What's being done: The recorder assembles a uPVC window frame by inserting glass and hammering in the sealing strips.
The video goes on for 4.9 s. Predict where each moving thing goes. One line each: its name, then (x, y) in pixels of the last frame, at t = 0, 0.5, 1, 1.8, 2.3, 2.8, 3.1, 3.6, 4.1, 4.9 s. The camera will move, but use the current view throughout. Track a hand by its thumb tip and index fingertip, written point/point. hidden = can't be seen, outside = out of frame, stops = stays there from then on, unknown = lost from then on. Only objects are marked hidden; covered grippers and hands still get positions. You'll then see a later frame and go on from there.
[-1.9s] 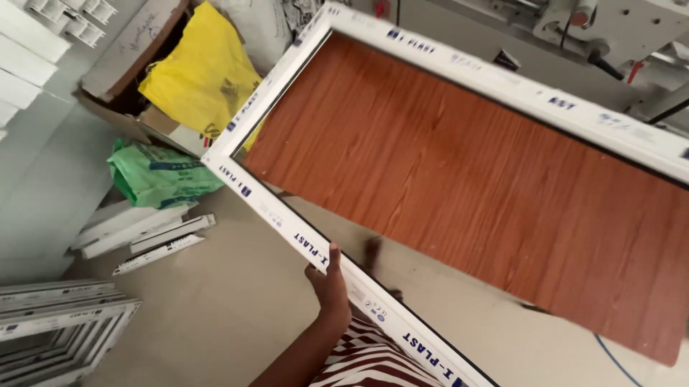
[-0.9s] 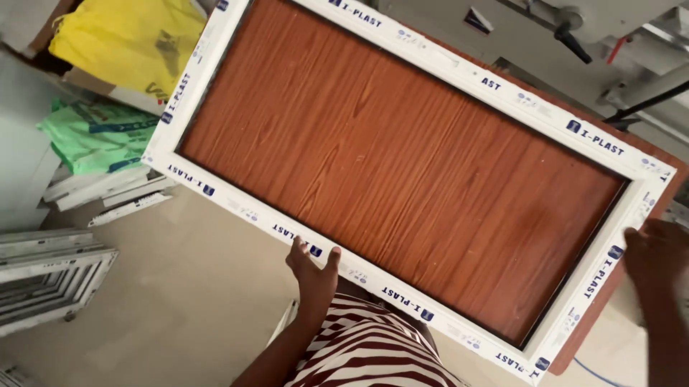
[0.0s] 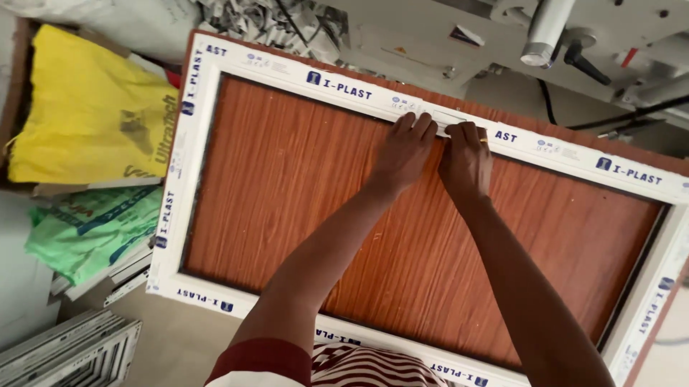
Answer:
long white glazing bead: (436, 131) (444, 135) (443, 139) (446, 177) (455, 157) (540, 89) (614, 30) stops
left hand: (420, 146)/(429, 127) (425, 136)/(435, 124) (426, 138)/(432, 131) (427, 133)/(431, 121) (456, 143)/(478, 106) (322, 243)/(323, 227) (355, 256)/(360, 242) outside outside outside
right hand: (449, 140)/(448, 133) (453, 139)/(450, 134) (444, 135)/(447, 136) (424, 173)/(428, 160) (469, 167)/(478, 158) unknown

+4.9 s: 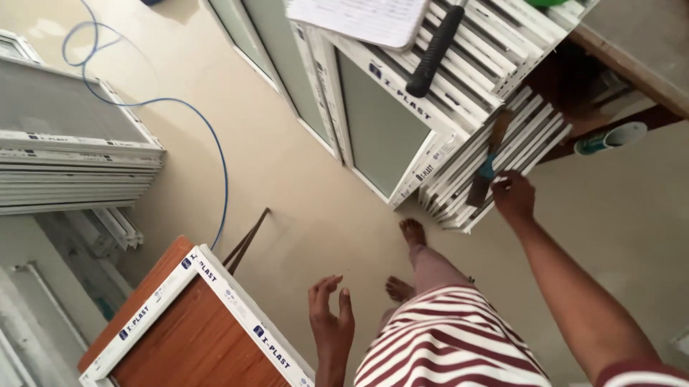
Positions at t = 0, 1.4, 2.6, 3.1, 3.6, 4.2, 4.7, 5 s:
wooden-handled chisel: (490, 159) (359, 236) (89, 366) (79, 337) (90, 327) (101, 314) stops
red-tipped mallet: (444, 38) (444, 38) (183, 239) (100, 263) (66, 293) outside outside outside
left hand: (345, 289)/(340, 277) (323, 278)/(310, 265) outside outside outside outside outside outside
right hand: (494, 183)/(499, 174) (395, 211)/(401, 200) (212, 253)/(188, 237) (133, 263)/(104, 261) (98, 289)/(68, 288) outside outside outside

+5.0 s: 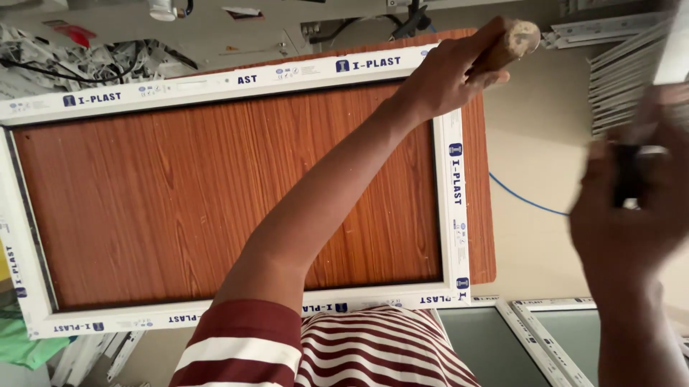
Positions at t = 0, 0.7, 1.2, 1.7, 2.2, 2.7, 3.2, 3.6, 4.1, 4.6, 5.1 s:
short white glazing bead: (442, 185) (442, 185) (388, 183) (316, 196) (314, 165) stops
wooden-handled chisel: (493, 59) (486, 58) (347, 171) (347, 224) (424, 292) (440, 315) (444, 311) (449, 320) (449, 316) (457, 339) (456, 360)
red-tipped mallet: (651, 108) (484, 137) (417, 193) (371, 198) (461, 379) outside outside outside outside outside outside
left hand: (508, 80)/(508, 26) (491, 76)/(496, 28) (364, 172)/(361, 145) (362, 246)/(356, 203) (445, 317)/(453, 284) (451, 330)/(456, 307) (455, 326)/(460, 306) (459, 338)/(463, 317) (461, 333)/(463, 312) (460, 367)/(473, 344) (460, 384)/(485, 356)
right hand: (590, 152)/(649, 109) (474, 157)/(486, 127) (410, 224)/(428, 216) (379, 218)/(381, 204) (431, 371)/(434, 375) outside outside outside outside outside outside

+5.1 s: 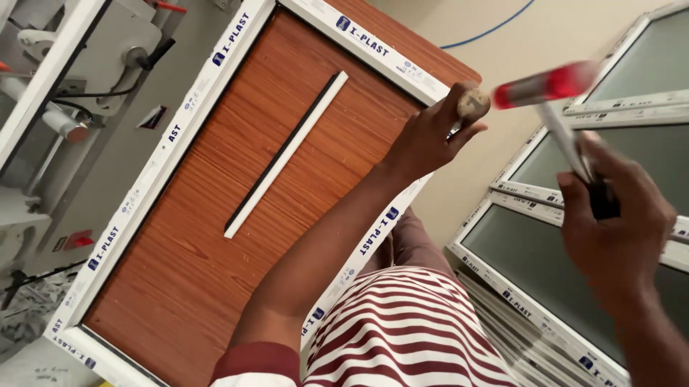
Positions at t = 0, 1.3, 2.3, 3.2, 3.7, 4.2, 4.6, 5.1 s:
long white glazing bead: (342, 267) (298, 236) (254, 242) stops
wooden-handled chisel: (463, 113) (484, 188) (419, 162) outside outside outside outside outside
red-tipped mallet: (567, 145) (406, 195) (311, 220) outside outside outside outside outside
left hand: (486, 125)/(474, 83) (373, 216)/(346, 189) (371, 186)/(340, 157) outside outside outside outside outside
right hand: (562, 176)/(576, 140) (442, 206)/(460, 196) (404, 187)/(423, 173) outside outside outside outside outside

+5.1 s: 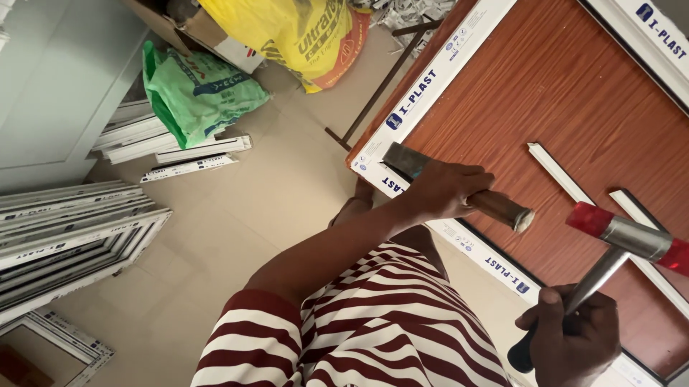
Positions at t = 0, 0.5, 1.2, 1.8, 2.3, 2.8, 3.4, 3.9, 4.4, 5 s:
wooden-handled chisel: (458, 189) (446, 188) (430, 173) (410, 161) (549, 257) (456, 382) outside hidden hidden hidden
red-tipped mallet: (592, 279) (542, 274) (517, 246) (558, 235) outside outside outside outside hidden hidden
left hand: (488, 205)/(482, 190) (472, 207)/(470, 191) (468, 193)/(453, 179) (378, 93)/(377, 112) (606, 245)/(580, 226) (513, 295)/(536, 275) (497, 302)/(526, 290) (494, 302)/(523, 288) (558, 202)/(579, 185) (483, 88)/(478, 64)
right hand: (548, 289)/(558, 299) (530, 292)/(540, 290) (500, 265)/(528, 250) (502, 257)/(537, 238) (527, 278)/(546, 279) outside outside unknown

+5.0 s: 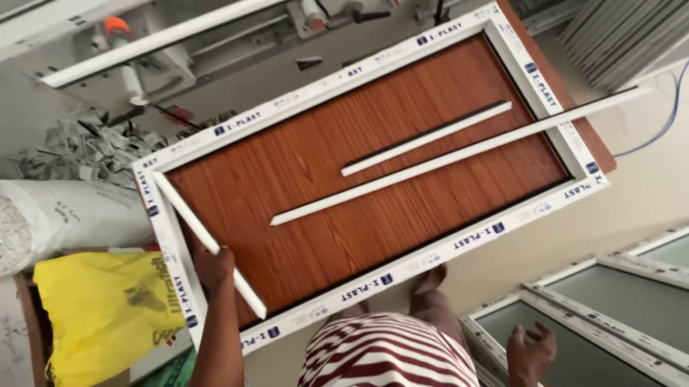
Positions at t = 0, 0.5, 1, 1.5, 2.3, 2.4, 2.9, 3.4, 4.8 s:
short white glazing bead: (212, 246) (325, 181) (421, 153) (428, 161) stops
black-handled screwdriver: hidden hidden hidden hidden (430, 41) (430, 44) (460, 3) outside (620, 131)
left hand: (225, 246)/(207, 244) (337, 200)/(322, 195) (431, 153)/(423, 144) (429, 121)/(413, 92) (441, 124)/(417, 88) (442, 124)/(418, 90) (447, 125)/(421, 94) (448, 130)/(420, 97) (433, 258)/(400, 238)
right hand: (519, 332)/(540, 330) (618, 263)/(634, 258) (670, 177)/outside (612, 64)/(627, 48) (455, 31)/(448, 16) (450, 34)/(448, 23) (464, 9)/outside outside (627, 139)/(635, 129)

